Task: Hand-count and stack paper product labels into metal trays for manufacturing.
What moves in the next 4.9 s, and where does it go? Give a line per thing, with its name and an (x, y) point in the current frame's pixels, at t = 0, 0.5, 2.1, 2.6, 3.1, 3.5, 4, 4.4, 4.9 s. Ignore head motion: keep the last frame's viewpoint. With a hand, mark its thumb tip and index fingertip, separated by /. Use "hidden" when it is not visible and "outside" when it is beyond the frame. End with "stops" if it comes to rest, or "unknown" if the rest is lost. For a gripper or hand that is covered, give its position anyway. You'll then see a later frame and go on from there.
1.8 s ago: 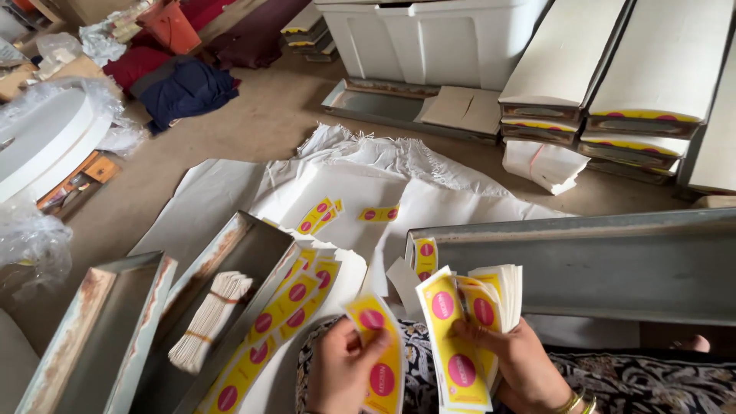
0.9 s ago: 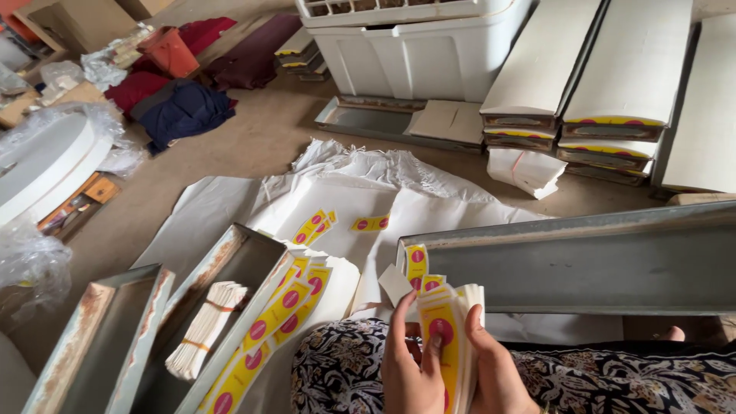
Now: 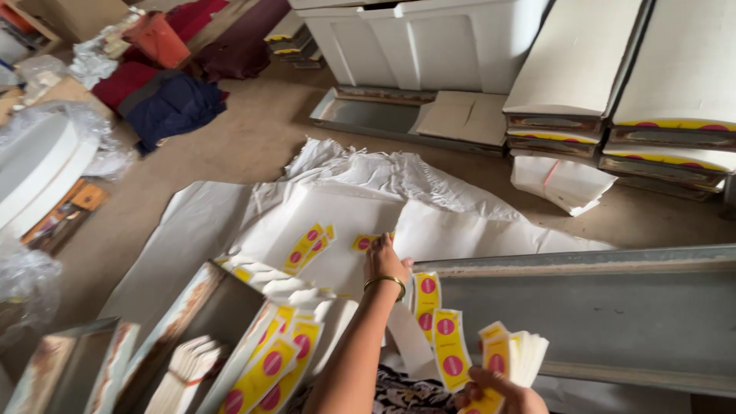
thick stack of yellow labels: (506, 368) (491, 398) hidden hidden (482, 361) outside outside outside (537, 385)
yellow label with pink circles: (373, 243) (478, 336) hidden hidden hidden hidden hidden hidden hidden
small bunch of yellow labels: (307, 247) (307, 247) (320, 244) (330, 225) (411, 267) hidden hidden hidden hidden
label with white back: (408, 336) (408, 336) (408, 336) (408, 336) (408, 336) (408, 336) (408, 336) (408, 336) (434, 325)
left hand: (408, 258)/(390, 238) (417, 306)/(426, 312) (324, 258)/(308, 235) (336, 244)/(326, 219) (401, 262)/(408, 250) outside outside (417, 336)/(379, 303) (428, 326)/(432, 322)
right hand: (478, 368)/(480, 347) (497, 352)/(477, 337) unknown

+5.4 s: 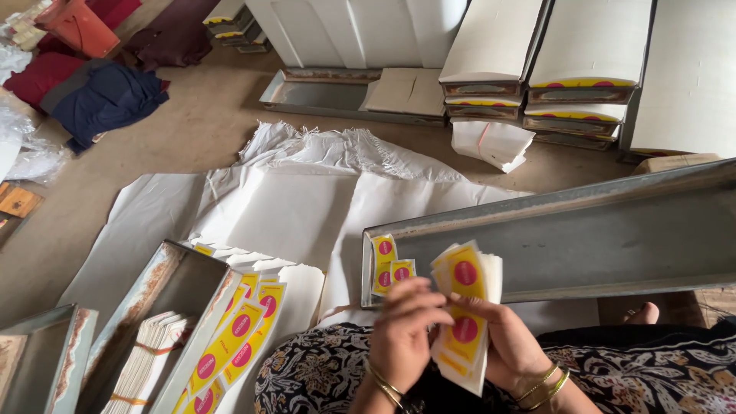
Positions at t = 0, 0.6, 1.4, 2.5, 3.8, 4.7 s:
thick stack of yellow labels: (469, 315) (491, 296) (486, 308) outside outside outside
yellow label with pink circles: (401, 274) (398, 255) hidden hidden hidden hidden
left hand: (427, 309)/(442, 314) (383, 270)/(384, 252) (388, 243)/(389, 232) outside outside outside
right hand: (461, 297)/(441, 295) (481, 276)/(475, 275) (472, 292)/(470, 295) outside outside outside

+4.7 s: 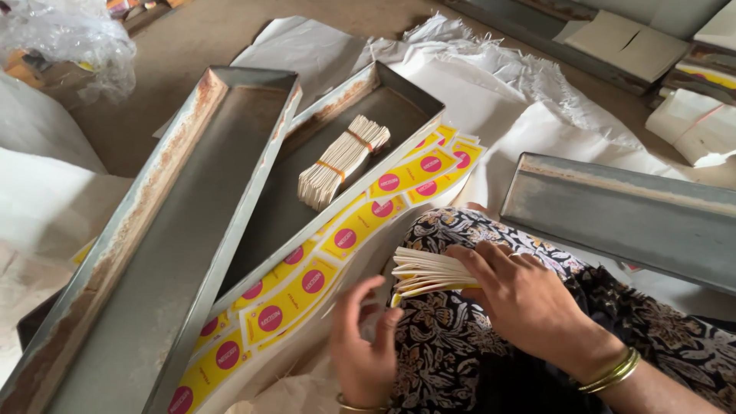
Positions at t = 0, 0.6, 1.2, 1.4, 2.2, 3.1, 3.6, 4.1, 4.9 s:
thick stack of yellow labels: (449, 274) (446, 267) (444, 264) (446, 264) (445, 258) (470, 283) (461, 279) (445, 274) (454, 282)
left hand: (392, 300)/(379, 277) (391, 275)/(386, 265) (425, 284)/(414, 264) (414, 284)/(415, 271) (405, 267)/(400, 244) (430, 283)/(438, 250) (430, 281)/(435, 249) (423, 276)/(430, 256) (445, 279)/(440, 262)
right hand: (473, 294)/(450, 242) (484, 289)/(453, 241) (462, 296)/(452, 238) (471, 285)/(461, 245) (470, 286)/(461, 249) (468, 313)/(472, 262) (561, 258)/(493, 243) (483, 291)/(471, 255) (462, 295)/(460, 254)

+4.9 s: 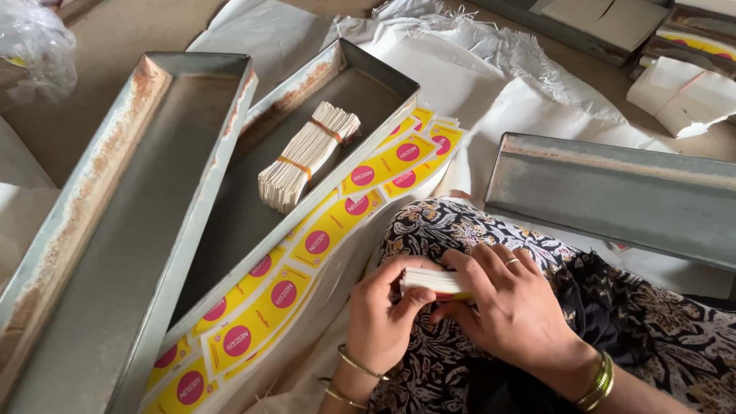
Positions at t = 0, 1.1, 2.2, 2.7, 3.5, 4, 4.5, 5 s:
thick stack of yellow labels: (446, 284) (457, 280) (436, 291) (464, 279) (442, 304) (431, 295) (431, 290) (478, 299)
left hand: (437, 283)/(431, 263) (425, 286)/(432, 262) (433, 300)/(400, 234) (431, 248)/(429, 259) (440, 279)/(436, 291) (412, 301)/(415, 277) (389, 317)/(364, 250) (459, 286)/(434, 285)
right hand: (455, 297)/(452, 254) (458, 299)/(490, 273) (455, 303)/(444, 270) (459, 295)/(498, 273) (433, 298)/(455, 273) (444, 314)/(449, 277) (443, 307)/(447, 274) (495, 278)/(478, 255)

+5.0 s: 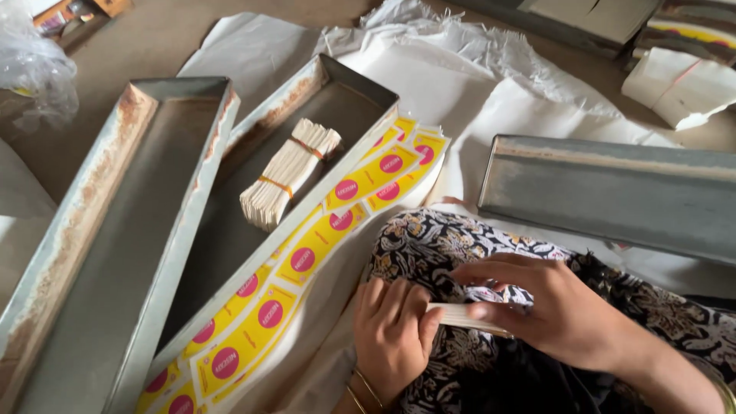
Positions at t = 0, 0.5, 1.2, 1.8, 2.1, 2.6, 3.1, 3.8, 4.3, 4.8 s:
thick stack of yellow labels: (462, 317) (449, 318) (437, 328) (439, 329) (438, 330) (438, 330) (438, 330) (430, 299) (541, 265) (554, 280)
thin stack of yellow labels: hidden hidden hidden hidden hidden hidden hidden hidden (366, 314) (439, 313)
left hand: (443, 304)/(419, 302) (367, 313)/(356, 289) (407, 325)/(355, 291) (411, 312)/(360, 280) (408, 312)/(359, 280) (405, 317)/(359, 284) (404, 320)/(359, 287) (406, 327)/(385, 310) (323, 305)/(312, 263) (416, 307)/(403, 264)
right hand: (477, 296)/(462, 271) (481, 323)/(474, 307) (473, 324)/(466, 305) (473, 334)/(460, 315) (465, 335)/(452, 315) (458, 325)/(452, 307) (460, 328)/(446, 299) (474, 327)/(440, 295) (549, 268)/(539, 257) (571, 309)/(561, 291)

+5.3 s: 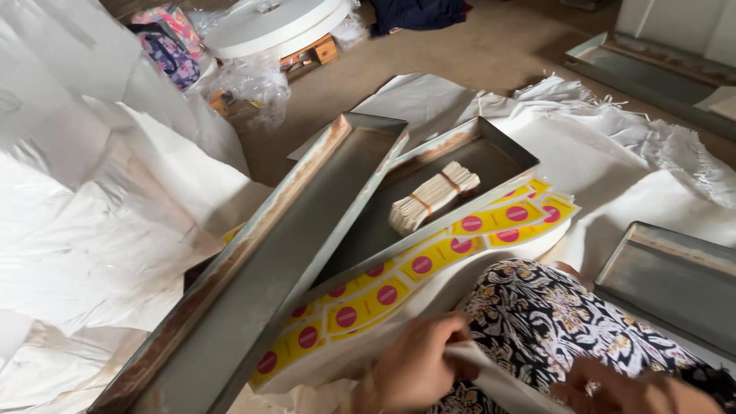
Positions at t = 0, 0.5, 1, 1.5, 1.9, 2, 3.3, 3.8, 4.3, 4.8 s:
thick stack of yellow labels: (563, 402) (393, 238) (378, 221) (362, 394) (377, 386) (394, 319) (376, 222) (461, 332) (465, 314) (468, 313)
thin stack of yellow labels: (500, 380) (322, 334) (314, 333) (286, 358) (311, 373) (299, 352) (275, 332) stops
left hand: (469, 370)/(459, 344) (307, 368)/(312, 348) (294, 367)/(295, 348) (298, 388)/(291, 339) (298, 389)/(306, 362) (294, 376)/(308, 345) (289, 345)/(296, 315) (445, 332)/(443, 304) (415, 307)/(433, 277) (461, 317)/(449, 279)
right hand: (564, 398)/(570, 385) (354, 271)/(350, 258) (347, 266)/(352, 265) (344, 384)/(322, 337) (355, 357)/(335, 333) (355, 312)/(346, 284) (341, 265)/(347, 266) (461, 310)/(456, 278) (495, 334)/(497, 313) (498, 334)/(496, 306)

